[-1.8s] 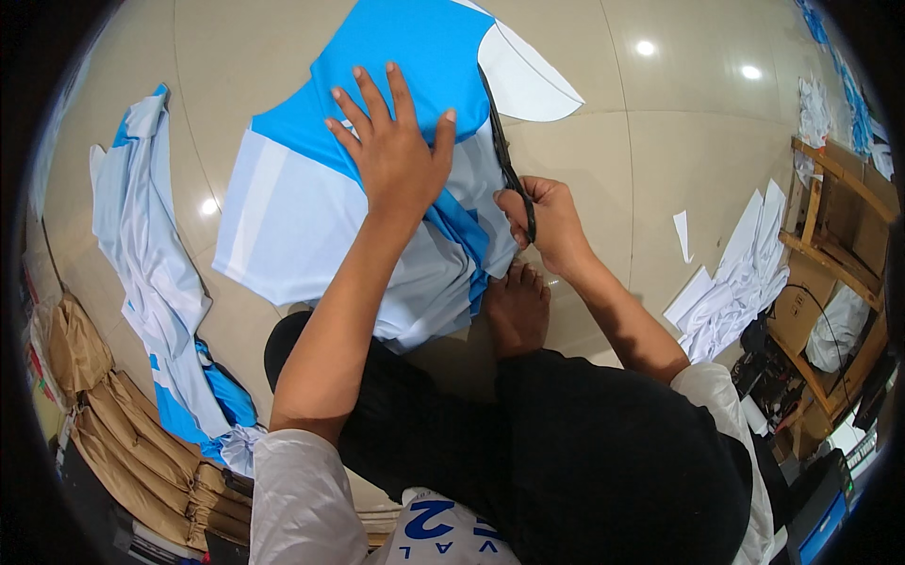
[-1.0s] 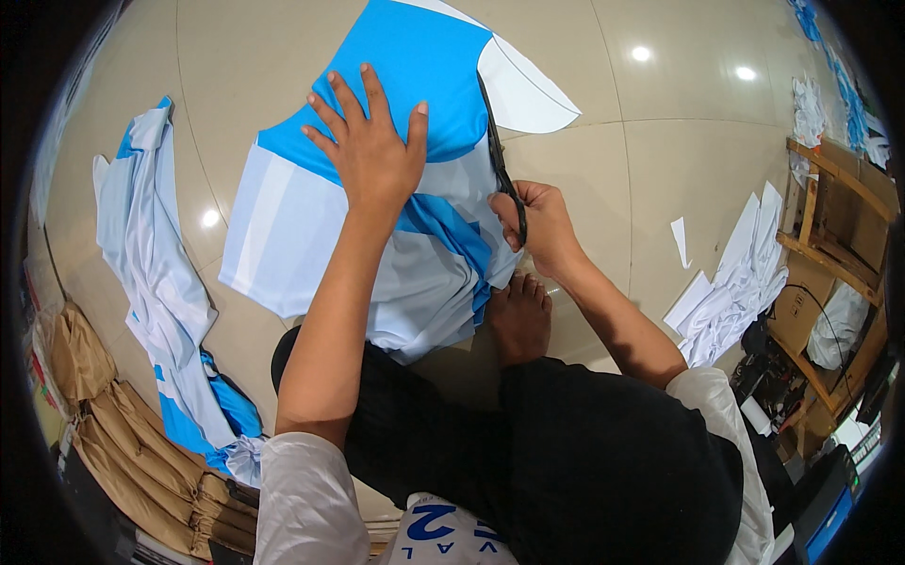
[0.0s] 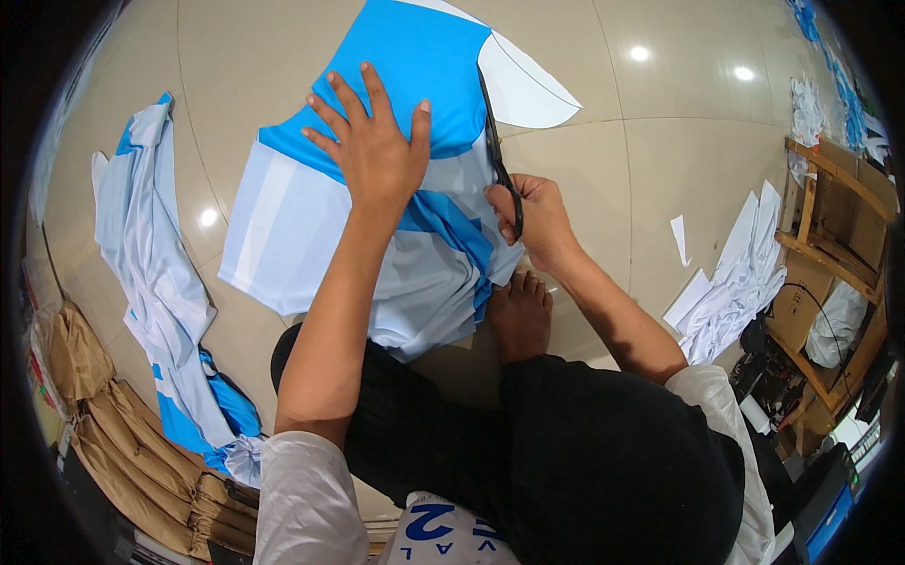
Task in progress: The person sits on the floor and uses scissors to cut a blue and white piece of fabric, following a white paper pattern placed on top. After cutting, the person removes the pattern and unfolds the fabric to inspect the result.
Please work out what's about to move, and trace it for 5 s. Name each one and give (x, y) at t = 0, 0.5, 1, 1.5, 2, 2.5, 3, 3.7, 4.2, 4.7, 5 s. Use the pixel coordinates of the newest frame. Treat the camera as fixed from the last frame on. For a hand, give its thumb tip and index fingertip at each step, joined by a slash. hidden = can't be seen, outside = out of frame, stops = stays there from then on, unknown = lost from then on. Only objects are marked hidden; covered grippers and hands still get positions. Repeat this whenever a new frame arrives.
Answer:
black-handled scissors: (496, 158) (494, 157) (493, 154) (490, 148) (489, 148) (487, 147) (484, 148) (481, 141) (475, 141) (472, 141) (469, 137)
narrow triangular white fabric offcut: hidden hidden (416, 0) (411, 2) (408, 3) (406, 6) (405, 6) (402, 8) (400, 10) hidden hidden
right hand: (488, 193)/(501, 210) (484, 194)/(500, 213) (484, 191)/(499, 211) (479, 185)/(497, 204) (477, 183)/(492, 200) (474, 180)/(487, 200) (471, 185)/(488, 203) (468, 176)/(482, 195) (462, 175)/(474, 195) (455, 174)/(461, 193) (451, 165)/(458, 186)

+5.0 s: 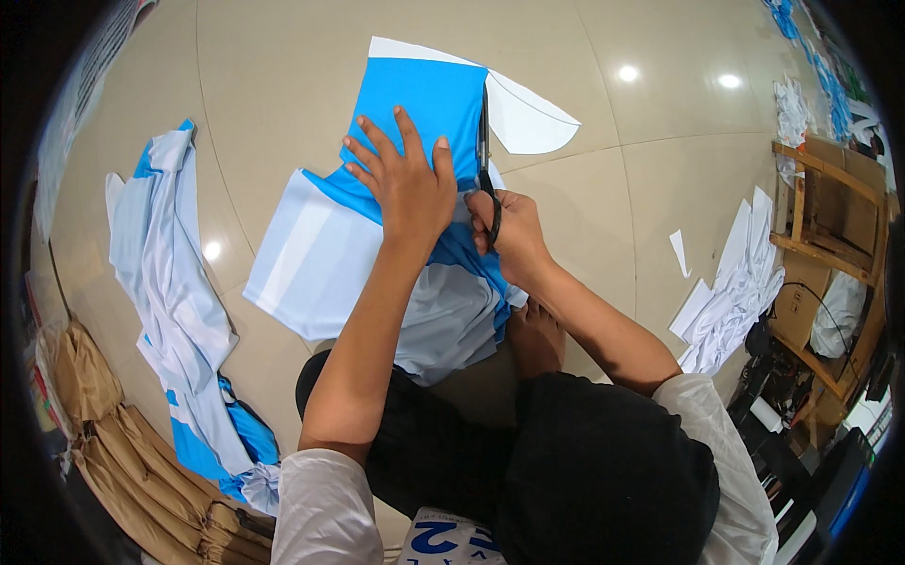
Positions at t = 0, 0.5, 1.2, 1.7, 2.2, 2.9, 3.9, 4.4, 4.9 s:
black-handled scissors: (484, 169) (481, 163) (479, 161) (476, 161) (475, 152) (471, 152) (469, 146) (467, 144) (493, 140)
right hand: (469, 196)/(475, 216) (465, 191)/(470, 208) (460, 189)/(468, 207) (456, 185)/(457, 205) (455, 178)/(453, 199) (449, 178)/(448, 193) (447, 167)/(448, 187) (447, 166)/(446, 186) (476, 162)/(482, 181)

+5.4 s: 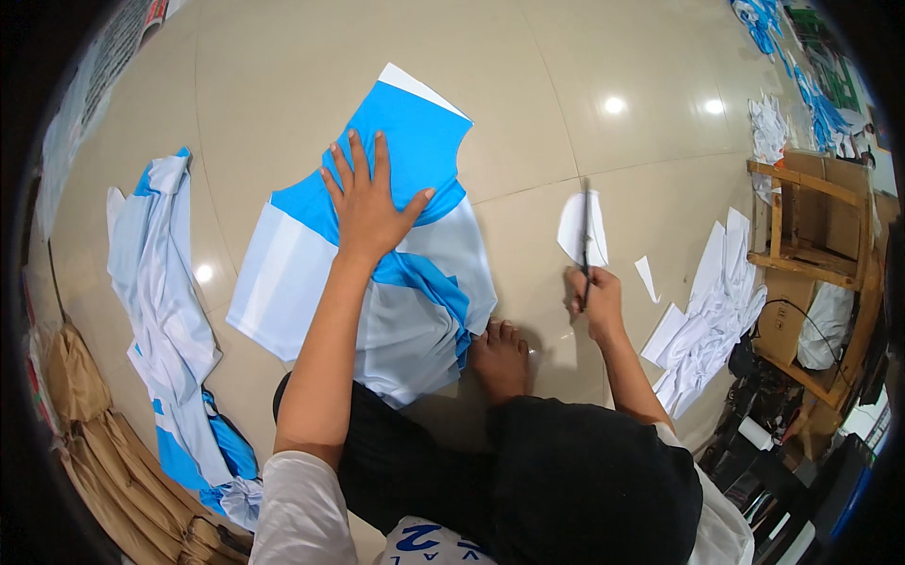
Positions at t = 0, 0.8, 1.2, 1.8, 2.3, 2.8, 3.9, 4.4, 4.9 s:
black-handled scissors: (585, 254) (523, 243) (518, 243) (502, 231) (499, 224) (495, 220) (497, 222) (496, 224) (544, 254)
curved white fabric offcut: (580, 227) (643, 262) stops
narrow triangular white fabric offcut: (414, 86) (445, 99) (449, 103) (452, 104) (454, 106) (454, 105) (454, 106) (453, 107) (453, 125)
left hand: (431, 193)/(379, 134) (448, 192)/(393, 133) (465, 191)/(454, 183) (463, 186)/(454, 185) (463, 186)/(456, 187) (464, 186)/(455, 185) (464, 188)/(456, 187) (463, 187)/(455, 186) (455, 196)/(440, 186)
right hand: (572, 272)/(578, 288) (516, 266)/(528, 286) (510, 267)/(521, 287) (492, 254)/(499, 277) (487, 244)/(494, 268) (483, 246)/(491, 267) (485, 250)/(486, 264) (485, 253)/(488, 267) (536, 279)/(548, 293)

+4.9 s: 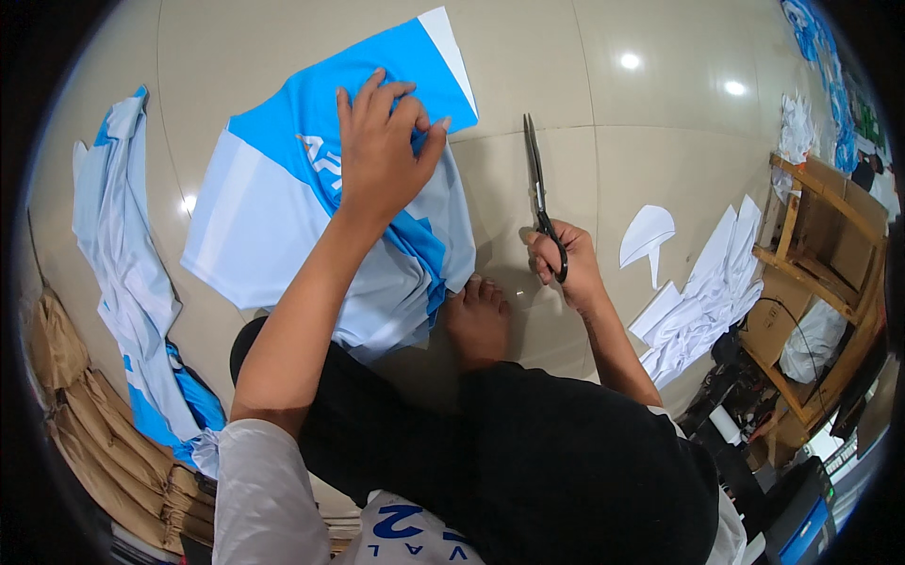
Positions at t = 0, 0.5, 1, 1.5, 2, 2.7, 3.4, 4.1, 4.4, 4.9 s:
black-handled scissors: (540, 206) (529, 204) (526, 193) (521, 182) (516, 175) stops
left hand: (442, 130)/(425, 116) (441, 109)/(402, 55) (436, 127)/(423, 59) (434, 127)/(420, 55) (430, 134)/(399, 60) stops
right hand: (527, 234)/(539, 251) (523, 233)/(540, 251) (531, 229)/(546, 241) (524, 216)/(537, 229) (516, 209)/(531, 223) (513, 209)/(525, 223) (514, 210)/(525, 224) (508, 203)/(530, 220) stops

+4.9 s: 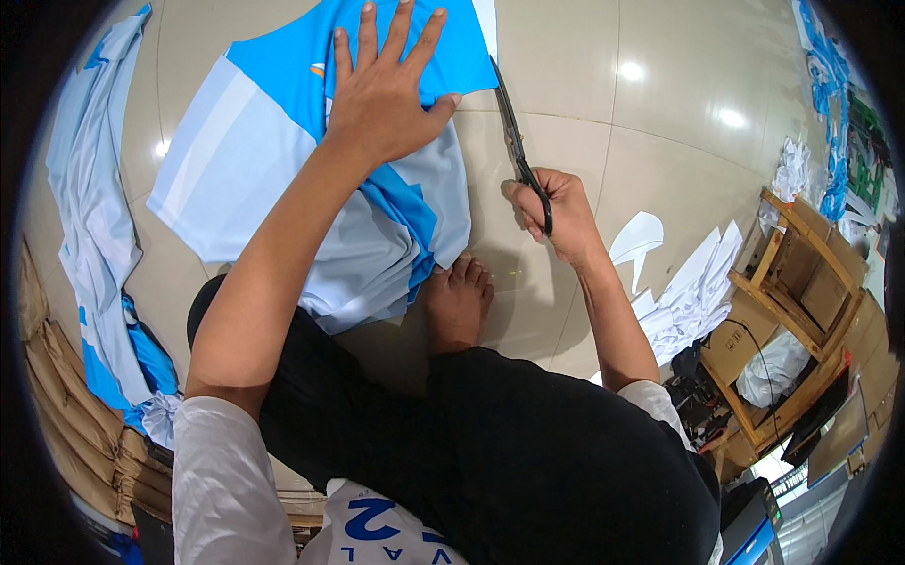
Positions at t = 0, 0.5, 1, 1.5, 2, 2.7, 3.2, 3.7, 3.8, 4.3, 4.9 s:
black-handled scissors: (519, 154) (515, 136) (513, 138) (506, 116) (506, 119) (500, 100) (500, 100) (497, 80) (496, 80) (498, 65) (498, 54)
right hand: (510, 187)/(529, 207) (505, 172)/(524, 194) (502, 173)/(522, 195) (497, 153)/(516, 175) (495, 155)/(515, 177) (489, 136)/(507, 158) (488, 136)/(507, 157) (486, 120)/(502, 139) (486, 122)/(502, 140) (488, 102)/(505, 122) (489, 94)/(508, 112)

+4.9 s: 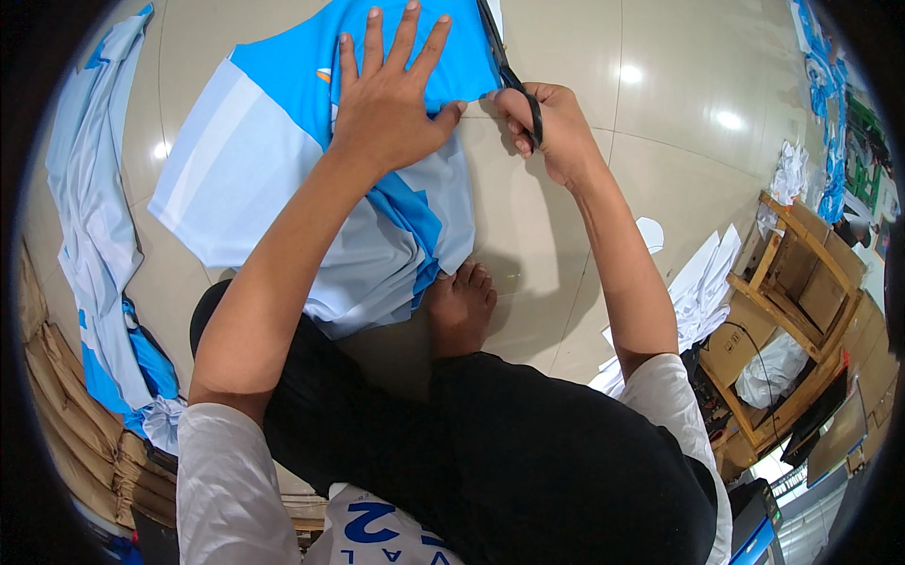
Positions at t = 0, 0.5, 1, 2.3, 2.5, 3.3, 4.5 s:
black-handled scissors: (502, 61) (501, 57) (502, 58) (498, 49) (499, 48) (499, 38) (635, 274)
narrow triangular white fabric offcut: (496, 14) (495, 16) (496, 16) (493, 8) (495, 9) hidden (636, 80)
left hand: (447, 107)/(437, 22) (446, 106)/(436, 21) (456, 77)/(430, 3) (467, 29)/outside (469, 22)/outside unknown
right hand: (494, 100)/(512, 119) (493, 95)/(511, 112) (496, 97)/(512, 113) (492, 87)/(506, 104) (495, 88)/(507, 105) (494, 75)/(513, 93) (615, 274)/(609, 288)

